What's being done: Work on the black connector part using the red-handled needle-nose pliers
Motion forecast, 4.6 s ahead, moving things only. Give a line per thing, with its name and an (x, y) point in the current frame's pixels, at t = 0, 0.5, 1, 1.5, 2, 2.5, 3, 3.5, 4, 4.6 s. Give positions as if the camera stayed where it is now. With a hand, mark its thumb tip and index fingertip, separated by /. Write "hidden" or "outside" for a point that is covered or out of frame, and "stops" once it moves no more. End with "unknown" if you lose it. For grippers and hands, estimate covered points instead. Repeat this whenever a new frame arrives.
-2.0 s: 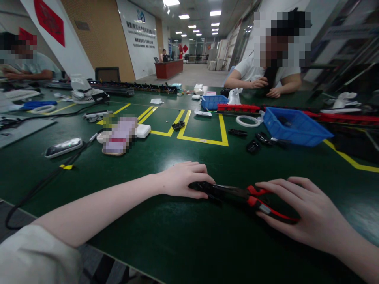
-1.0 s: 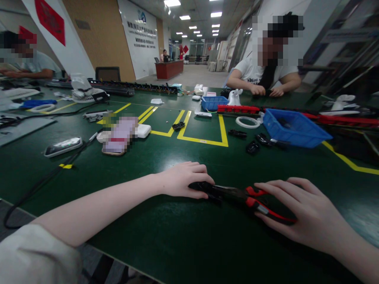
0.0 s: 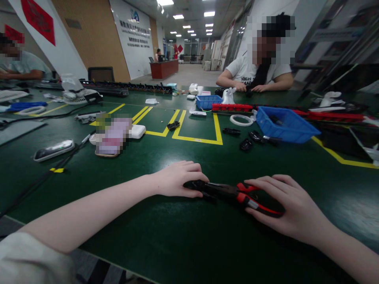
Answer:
red-handled needle-nose pliers: (242, 192) (242, 193) (242, 193) (242, 193) (245, 193) (252, 187) (260, 185) (229, 178) stops
black connector part: (200, 189) (200, 189) (200, 189) (200, 190) (201, 190) (201, 191) (201, 190) (196, 187) (197, 189) (201, 197)
left hand: (200, 195)/(207, 183) (201, 195)/(206, 183) (201, 194)/(207, 183) (201, 194)/(211, 181) (201, 194)/(211, 182) (201, 194)/(210, 183) (198, 194)/(207, 185) (198, 194)/(200, 184) (200, 197)/(209, 179) (206, 208)/(200, 194)
right hand: (250, 205)/(245, 183) (248, 205)/(244, 183) (249, 205)/(245, 184) (249, 205)/(245, 184) (253, 202)/(248, 181) (260, 193)/(255, 177) (255, 187)/(247, 179) (219, 180)/(227, 178) (229, 168)/(225, 173) (232, 170)/(228, 175)

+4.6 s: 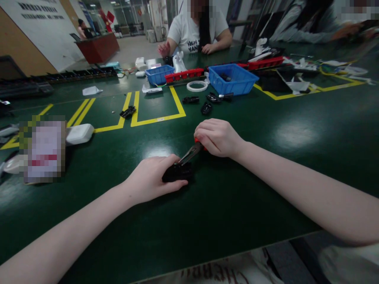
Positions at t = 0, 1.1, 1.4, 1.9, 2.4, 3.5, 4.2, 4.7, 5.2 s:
right hand: (197, 135)/(197, 141) (193, 141)/(195, 146) (194, 139)/(195, 145) (189, 153)/(194, 147) (190, 144)/(196, 147) (193, 141)/(198, 146) stops

